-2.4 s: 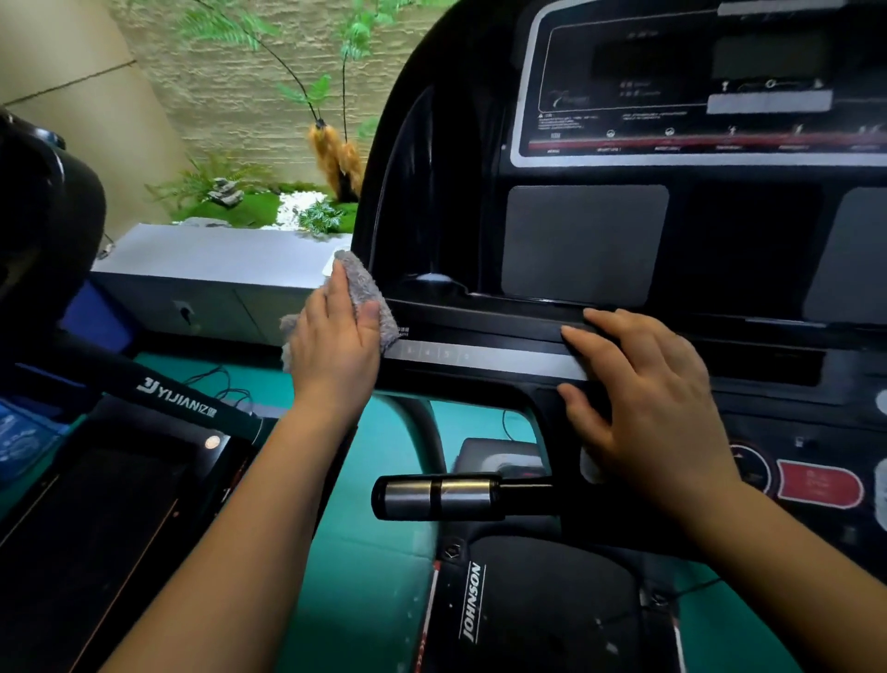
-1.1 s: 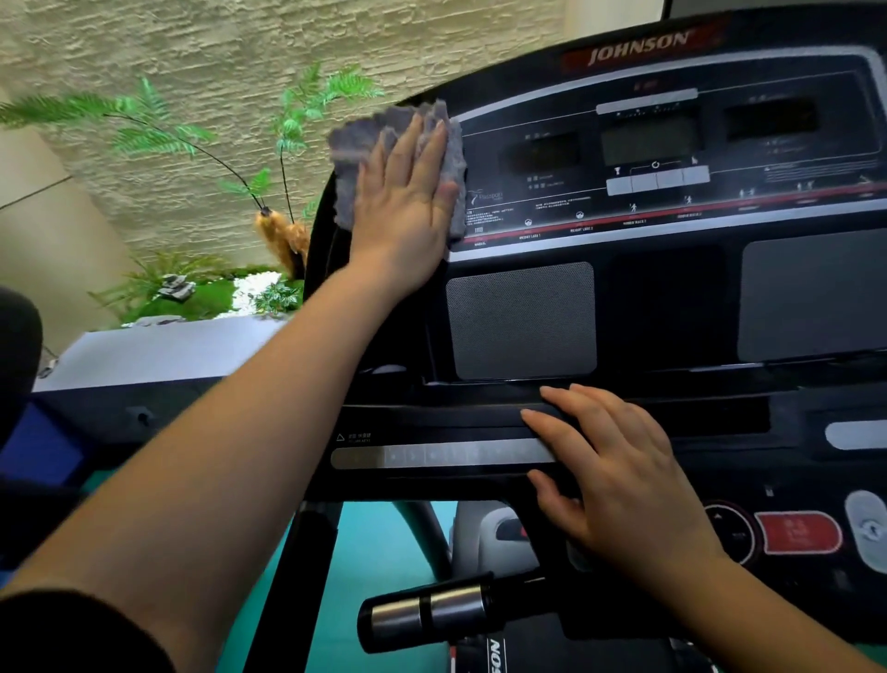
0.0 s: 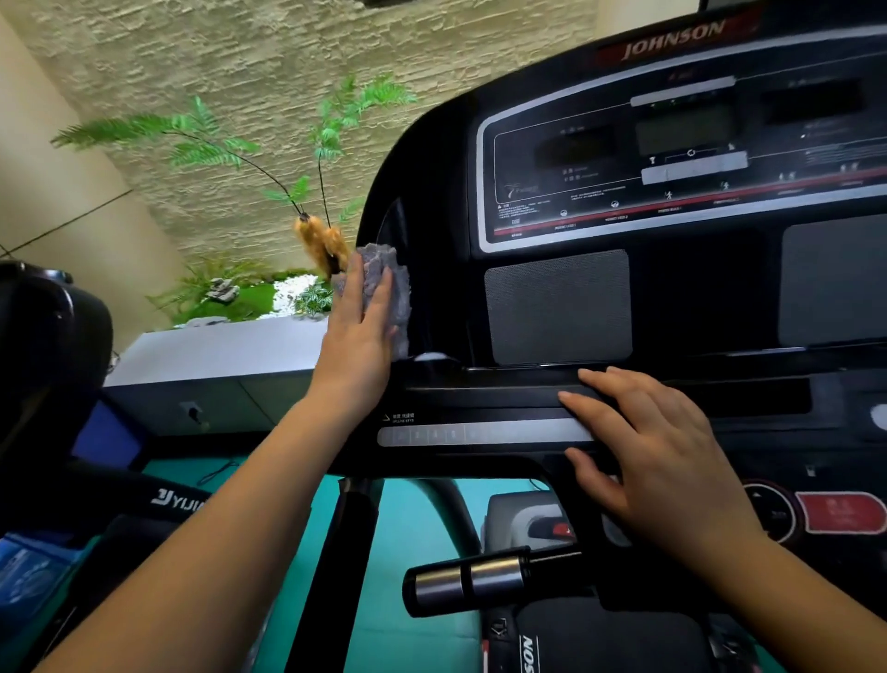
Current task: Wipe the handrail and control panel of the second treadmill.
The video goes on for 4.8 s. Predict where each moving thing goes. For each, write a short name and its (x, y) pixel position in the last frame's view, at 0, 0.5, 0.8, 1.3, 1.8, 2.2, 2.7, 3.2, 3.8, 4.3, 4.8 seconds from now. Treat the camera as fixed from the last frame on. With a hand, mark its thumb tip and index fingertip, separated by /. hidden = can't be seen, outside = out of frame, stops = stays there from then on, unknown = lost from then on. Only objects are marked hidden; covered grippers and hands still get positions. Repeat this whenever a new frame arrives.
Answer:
gray cleaning cloth: (374, 294) (394, 222) (387, 295) (423, 277) (433, 337) (443, 347) (445, 347) (444, 345) (449, 347) (369, 359) (416, 371)
left hand: (390, 320)/(385, 265) (398, 247)/(399, 196) (393, 327)/(410, 299) (421, 304)/(425, 292) (437, 349)/(442, 342) (431, 359)/(450, 358) (434, 344)/(452, 354) (441, 338)/(446, 342) (441, 339)/(436, 344) (366, 373)/(381, 353) (448, 396)/(455, 372)
right hand: (578, 451)/(573, 395) (578, 454)/(574, 398) (581, 454)/(575, 400) (580, 454)/(573, 404) (581, 455)/(574, 408) (581, 453)/(574, 408) (584, 453)/(575, 411) (585, 450)/(575, 413) (589, 453)/(578, 421) stops

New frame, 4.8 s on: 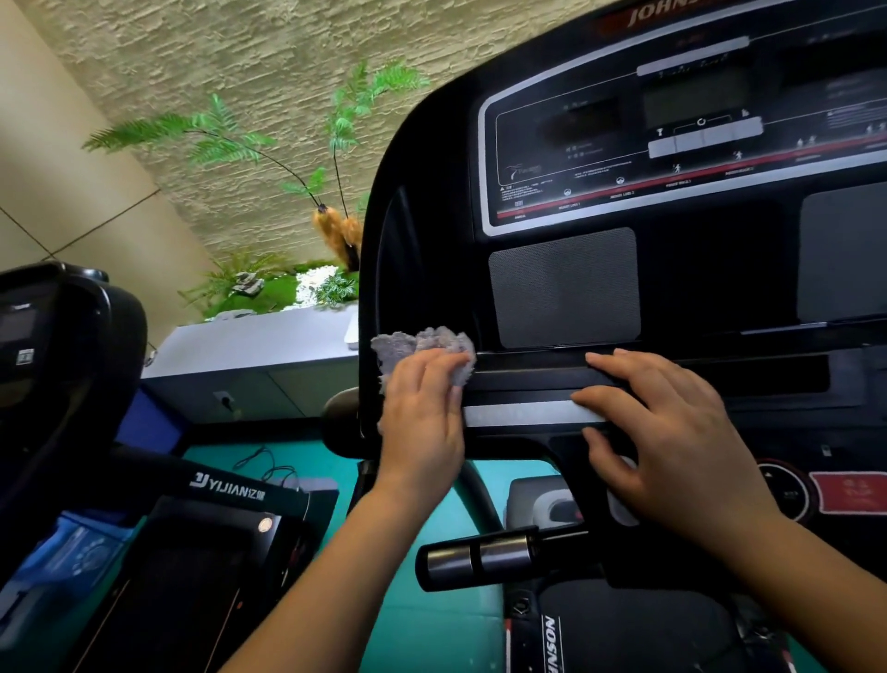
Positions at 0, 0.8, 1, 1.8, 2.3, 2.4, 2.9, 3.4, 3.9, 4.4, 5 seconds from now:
gray cleaning cloth: (423, 355) (449, 312) (487, 337) (745, 325) (864, 324) (872, 329) (757, 349) (806, 345) outside (725, 380) (722, 379)
left hand: (454, 379)/(462, 355) (462, 353)/(452, 313) (491, 358)/(485, 342) (726, 348)/(746, 326) (855, 281)/(872, 247) (760, 290)/(783, 264) (657, 385)/(639, 350) stops
right hand: (595, 434)/(583, 402) (613, 450)/(605, 421) (647, 498)/(627, 456) (652, 502)/(631, 462) (862, 434)/(842, 395) outside (765, 346)/(755, 319) (816, 340)/(818, 316) outside (716, 441)/(704, 388) (724, 433)/(703, 369)

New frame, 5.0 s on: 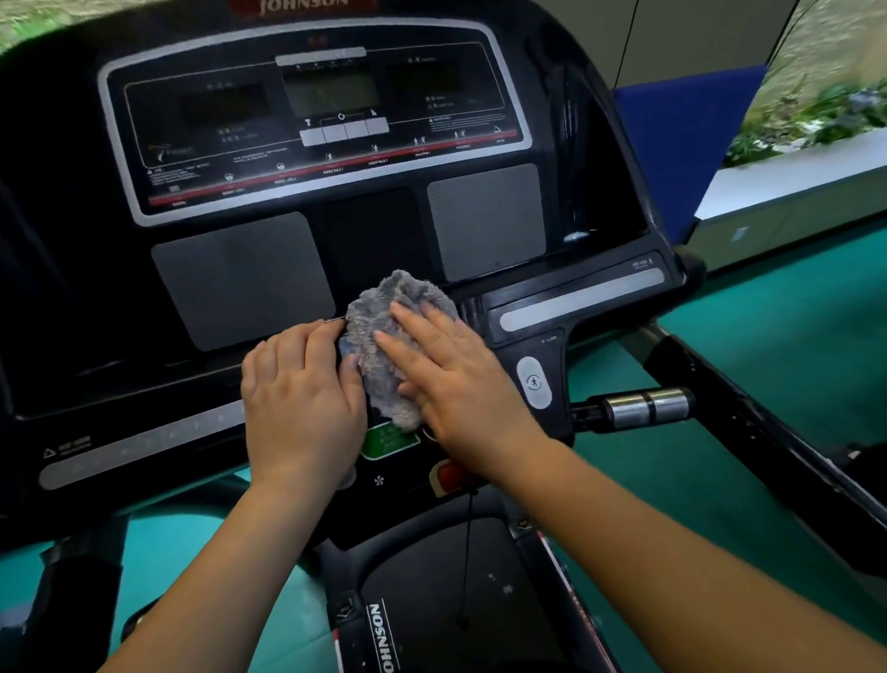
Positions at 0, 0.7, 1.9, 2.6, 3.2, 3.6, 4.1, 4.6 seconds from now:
gray cleaning cloth: (395, 337) (552, 302) (590, 394) (573, 393) (646, 402) (657, 399) (660, 450) (651, 443)
left hand: (344, 355)/(329, 327) (345, 354)/(329, 326) (344, 355)/(327, 324) (343, 353)/(328, 325) (358, 365)/(345, 323) (481, 363)/(471, 326) stops
right hand: (403, 382)/(382, 332) (556, 335)/(558, 305) (589, 434)/(579, 393) (582, 438)/(579, 401) (648, 437)/(651, 397) (647, 439)/(655, 405) (648, 467)/(646, 437) (626, 453)/(651, 409)

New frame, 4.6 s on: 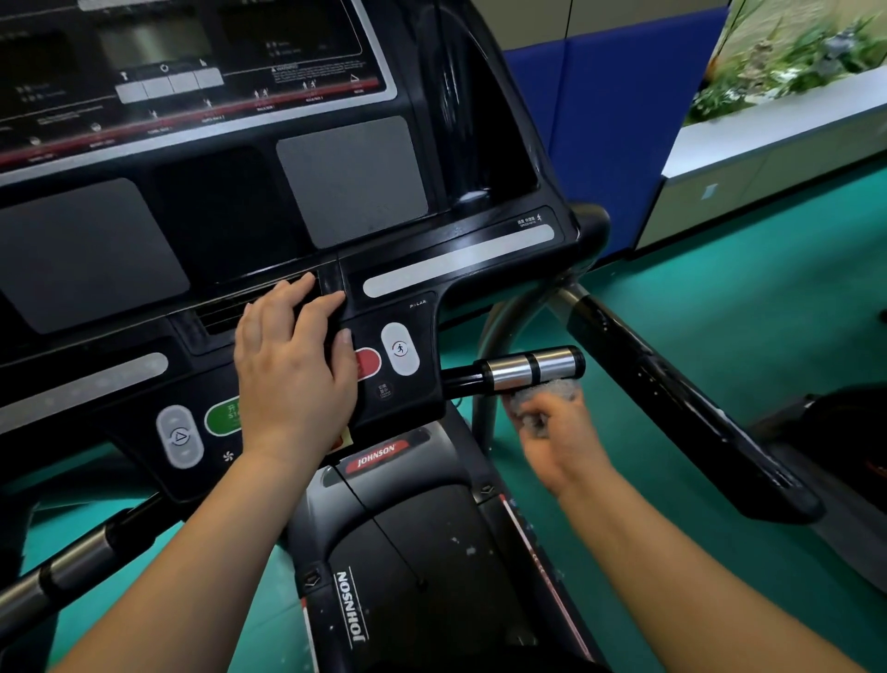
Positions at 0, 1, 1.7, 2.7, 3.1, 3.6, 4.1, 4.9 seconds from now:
gray cleaning cloth: (541, 404) hidden (463, 376) (534, 176) (510, 120) outside outside outside
left hand: (338, 331)/(332, 296) (338, 334)/(332, 301) (335, 333)/(329, 300) (327, 288)/(306, 263) (331, 288)/(307, 266) stops
right hand: (514, 416)/(544, 370) (449, 346)/(462, 366) (468, 352)/(481, 371) (538, 170)/(547, 151) (518, 102)/(517, 95) outside outside outside

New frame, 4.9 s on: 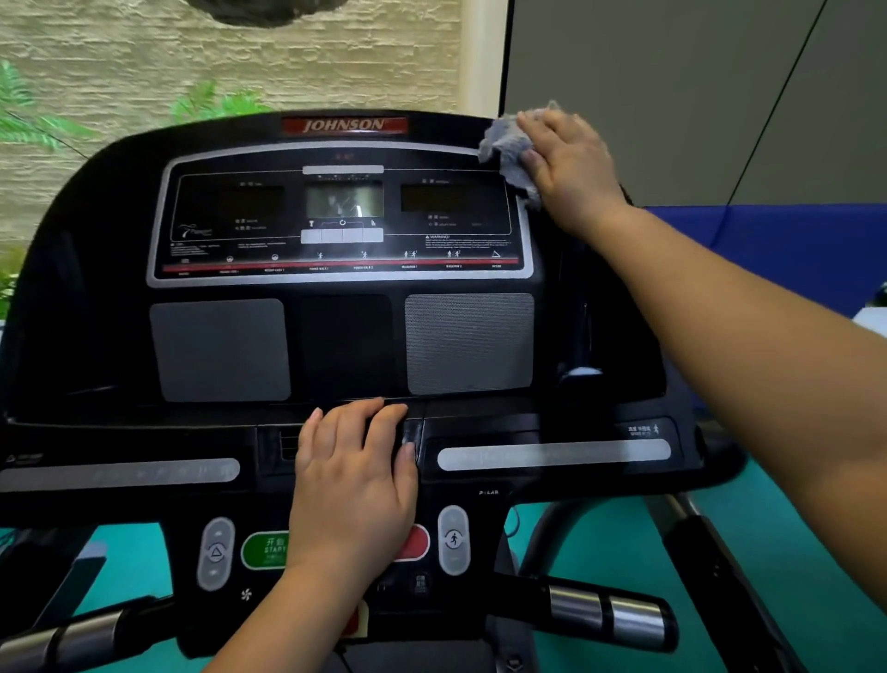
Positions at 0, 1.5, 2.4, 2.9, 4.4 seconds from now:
gray cleaning cloth: (514, 150) (577, 299) (574, 360) (576, 368) (547, 361)
right hand: (524, 151)/(523, 121) (602, 314)/(583, 298) (604, 362)/(583, 356) (602, 371)/(566, 366) (540, 370)/(541, 357)

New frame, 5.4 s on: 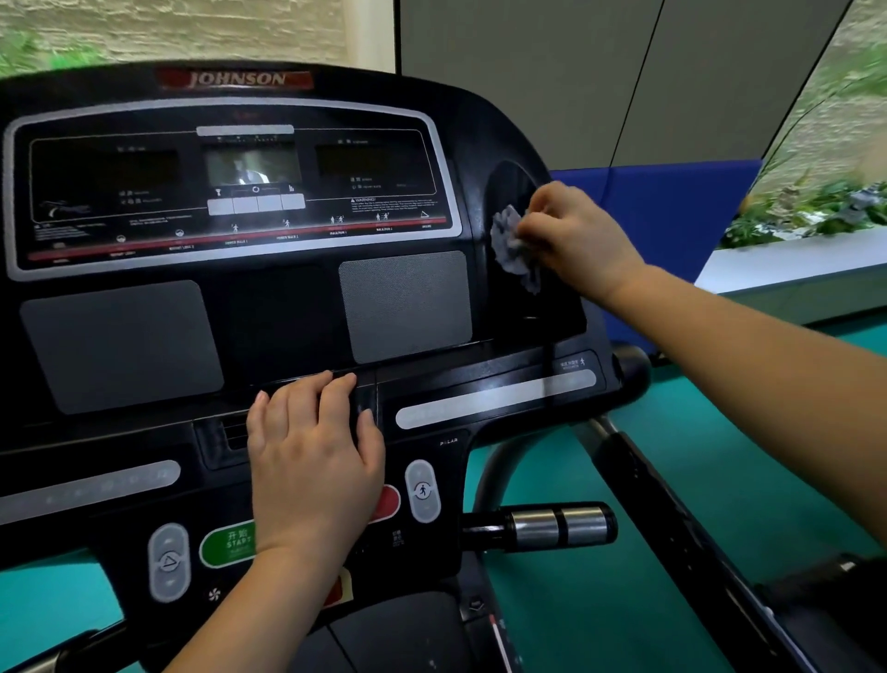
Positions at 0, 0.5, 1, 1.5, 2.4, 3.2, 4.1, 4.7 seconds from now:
gray cleaning cloth: (516, 246) (531, 316) (498, 334) (676, 424) outside (649, 501) (641, 489) (761, 646)
left hand: (360, 414)/(343, 383) (358, 415)/(342, 383) (358, 415)/(341, 383) (367, 420)/(361, 380) (583, 546)/(528, 510) (577, 542)/(523, 527) (581, 539)/(529, 516) (576, 539)/(523, 508)
right hand: (532, 249)/(530, 232) (559, 318)/(534, 306) (527, 346)/(504, 340) (679, 425)/(669, 391) outside/(847, 671) (652, 515)/(674, 488) (636, 496)/(666, 482) (756, 652)/(797, 640)

